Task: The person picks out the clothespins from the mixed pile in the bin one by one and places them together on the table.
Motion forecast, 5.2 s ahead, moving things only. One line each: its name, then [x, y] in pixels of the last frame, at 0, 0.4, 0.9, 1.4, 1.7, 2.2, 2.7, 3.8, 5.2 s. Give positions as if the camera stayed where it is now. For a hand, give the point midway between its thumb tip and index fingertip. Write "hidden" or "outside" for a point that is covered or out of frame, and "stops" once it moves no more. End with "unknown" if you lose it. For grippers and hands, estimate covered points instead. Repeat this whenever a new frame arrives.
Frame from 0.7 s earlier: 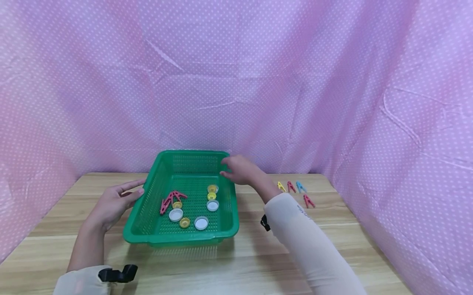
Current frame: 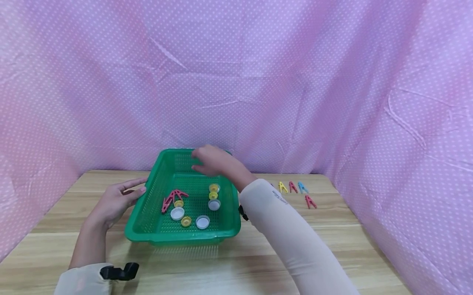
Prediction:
red clothespin: [180, 193] [180, 193] [180, 193] [180, 193] [178, 193] [177, 193] [177, 190] [184, 166] [252, 154]
right hand: [188, 165] [173, 160] [170, 173] [172, 185] [172, 190] [172, 197] [174, 195] [182, 172] [251, 157]

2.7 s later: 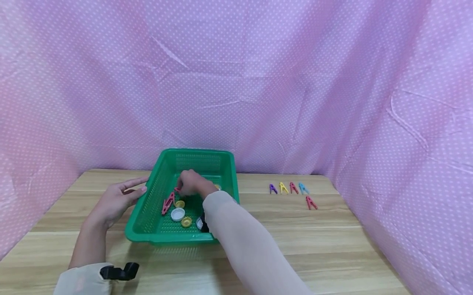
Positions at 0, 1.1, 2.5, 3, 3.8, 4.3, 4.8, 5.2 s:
red clothespin: [177, 190] [185, 167] [254, 154] [277, 166] [293, 184] [300, 191] [300, 196] [300, 199]
right hand: [175, 195] [183, 172] [252, 157] [276, 169] [292, 188] [297, 193] [298, 202] [297, 204]

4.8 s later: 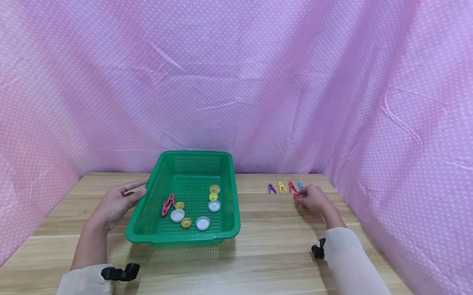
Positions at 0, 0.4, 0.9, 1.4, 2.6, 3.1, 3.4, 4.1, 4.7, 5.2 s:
right hand: [296, 201] [296, 203] [296, 202] [295, 204] [273, 172] [252, 160] [238, 155] [193, 156] [173, 165] [167, 175]

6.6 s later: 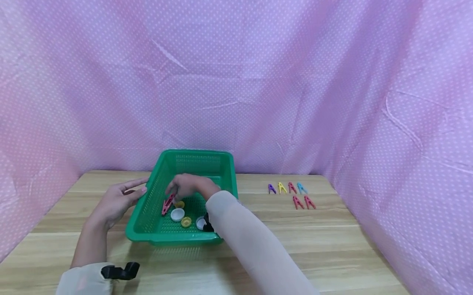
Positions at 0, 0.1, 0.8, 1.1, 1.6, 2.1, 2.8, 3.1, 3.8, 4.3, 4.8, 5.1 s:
red clothespin: [171, 199] [171, 199] [176, 201] [180, 196] [181, 197] [181, 198] [177, 193] [176, 186] [177, 169] [188, 157] [208, 153] [222, 154]
right hand: [165, 201] [165, 203] [172, 203] [175, 199] [177, 199] [179, 200] [175, 197] [173, 190] [175, 172] [188, 161] [206, 156] [219, 157]

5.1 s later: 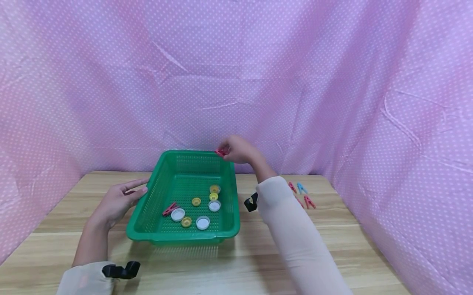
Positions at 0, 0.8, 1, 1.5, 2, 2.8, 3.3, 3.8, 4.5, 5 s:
red clothespin: [221, 153] [253, 165] [259, 167] [276, 175] [286, 186] [287, 196] [284, 198] [283, 199] [285, 200] [286, 202]
right hand: [219, 156] [252, 168] [258, 170] [274, 179] [284, 189] [284, 202] [281, 204] [280, 206] [283, 206] [281, 196]

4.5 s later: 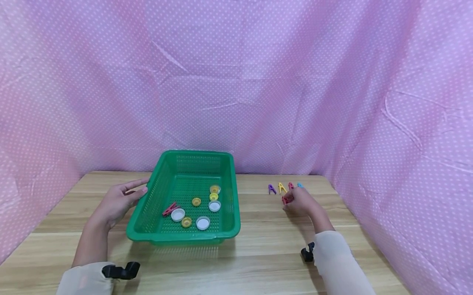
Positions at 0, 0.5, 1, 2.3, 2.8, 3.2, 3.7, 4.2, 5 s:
right hand: [283, 207] [282, 196] [267, 171] [200, 156] [180, 161] [173, 174] [166, 191] [159, 207] [167, 213]

